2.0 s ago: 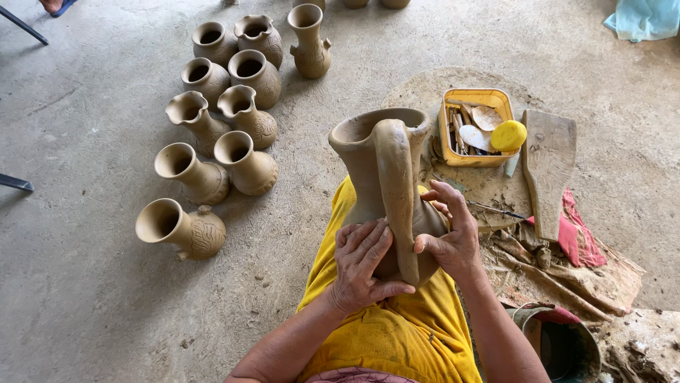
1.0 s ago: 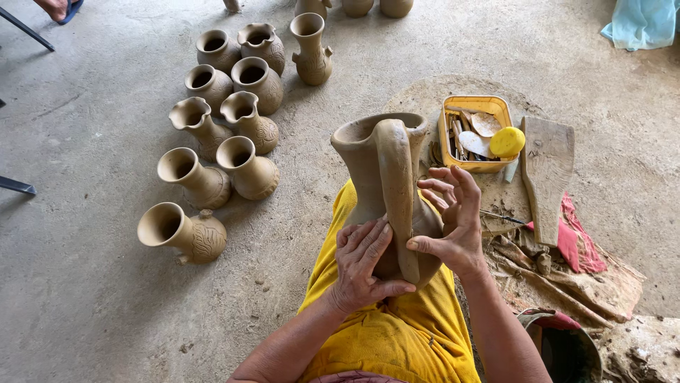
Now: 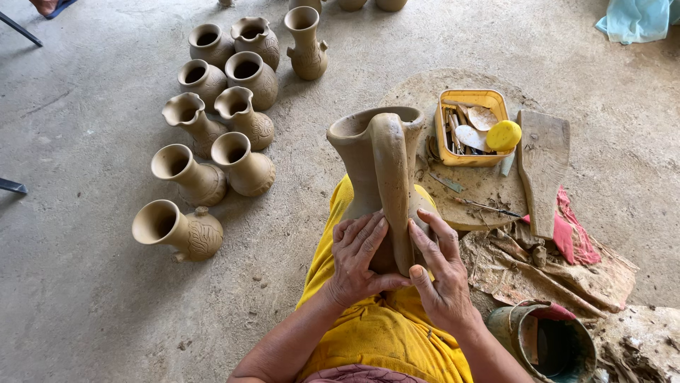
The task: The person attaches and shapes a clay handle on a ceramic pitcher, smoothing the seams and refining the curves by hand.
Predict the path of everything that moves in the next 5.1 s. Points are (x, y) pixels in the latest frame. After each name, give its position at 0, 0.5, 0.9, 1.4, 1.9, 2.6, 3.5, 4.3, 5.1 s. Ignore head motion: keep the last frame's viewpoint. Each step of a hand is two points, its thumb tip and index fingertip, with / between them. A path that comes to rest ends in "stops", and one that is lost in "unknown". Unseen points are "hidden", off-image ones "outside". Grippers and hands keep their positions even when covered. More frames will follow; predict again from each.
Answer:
large clay pitcher with looped handle: (385, 194) (386, 195) (388, 194) (390, 192) (388, 196) (386, 199) (400, 195) (384, 207) (385, 207)
left hand: (412, 284)/(385, 219) (411, 284)/(379, 216) (407, 288)/(374, 217) (369, 232)/(351, 203) (354, 190)/(366, 198) (341, 202)/(355, 198) (347, 181)/(370, 188) (351, 209)/(343, 198) (362, 213)/(321, 175)
right hand: (411, 263)/(411, 223) (432, 276)/(428, 242) (452, 286)/(432, 256) (428, 274)/(418, 249) (436, 250)/(446, 213) (425, 231)/(425, 207) (424, 194)/(402, 178) (393, 209)/(392, 183) (392, 210)/(394, 184)

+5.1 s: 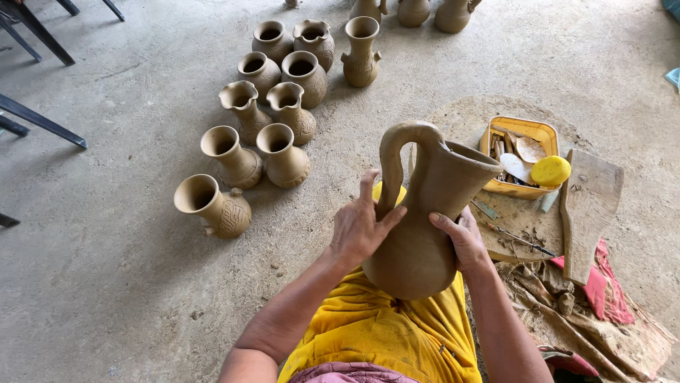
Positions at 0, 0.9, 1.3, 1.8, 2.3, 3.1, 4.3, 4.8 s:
left hand: (404, 214)/(370, 171) (401, 217)/(358, 164) (393, 223)/(363, 172) (379, 223)/(390, 209) (394, 212)/(391, 209) (375, 216)/(379, 208) (394, 213)/(385, 189) (399, 198)/(357, 139)

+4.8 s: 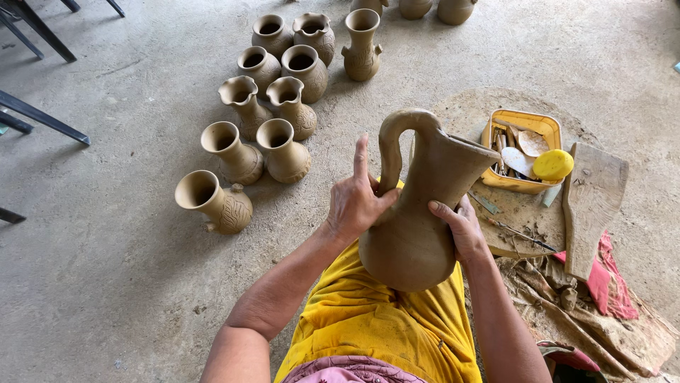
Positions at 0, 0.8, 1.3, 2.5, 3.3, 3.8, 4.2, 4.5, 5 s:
large clay pitcher with looped handle: (426, 202) (426, 200) (428, 202) (428, 201) (428, 199) (445, 194) (440, 200) stops
left hand: (397, 193)/(355, 134) (386, 208)/(361, 131) (387, 210)/(353, 150) (401, 196)/(375, 148) (373, 233)/(350, 199) (384, 194)/(380, 167) (405, 199)/(389, 179) (393, 202)/(378, 169) (411, 193)/(396, 156)
right hand: (432, 204)/(436, 183) (432, 205)/(437, 181) (434, 204)/(437, 182) (434, 203)/(437, 180) (437, 201)/(440, 179) (450, 201)/(467, 188) (441, 205)/(459, 187) stops

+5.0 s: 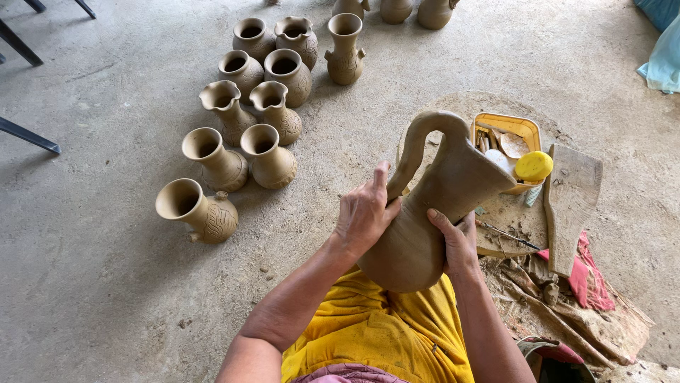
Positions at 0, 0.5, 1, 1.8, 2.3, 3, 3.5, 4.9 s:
left hand: (400, 198)/(385, 162) (386, 210)/(379, 180) (398, 204)/(385, 165) (381, 218)/(381, 185) (372, 218)/(376, 186) (372, 221)/(370, 195) (354, 223)/(374, 212) (362, 227)/(362, 210)

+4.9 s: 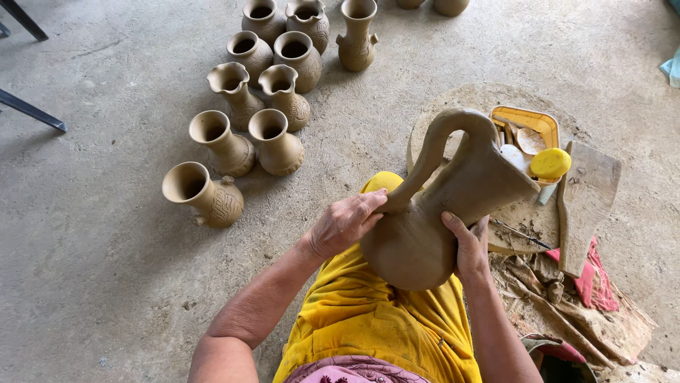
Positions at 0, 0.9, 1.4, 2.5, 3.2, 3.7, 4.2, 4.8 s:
large clay pitcher with looped handle: (442, 204) (446, 203) (444, 203) (450, 197) stops
left hand: (380, 215)/(382, 198) (388, 212)/(385, 186) (385, 212)/(380, 177) (415, 258)/(411, 204) (398, 252)/(399, 206) (392, 236)/(395, 205) (418, 249)/(417, 196) (403, 249)/(405, 203)
right hand: (446, 215)/(467, 192) (449, 214)/(470, 193) (447, 216)/(470, 192) (452, 207)/(470, 185) stops

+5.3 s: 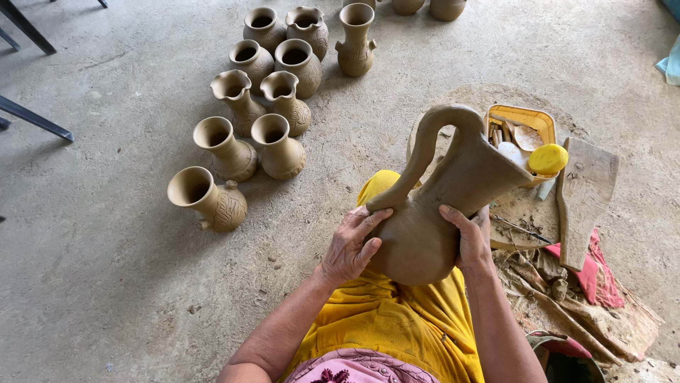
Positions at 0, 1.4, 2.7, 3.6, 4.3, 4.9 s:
left hand: (382, 241)/(388, 210) (377, 270)/(405, 191) (384, 271)/(398, 200) (405, 266)/(386, 198) (394, 257)/(383, 200) (381, 216)/(382, 198)
right hand: (443, 210)/(461, 185) (440, 214)/(461, 188) (442, 209)/(459, 184) (461, 209)/(467, 194) (454, 208)/(466, 190) (450, 213)/(464, 194)

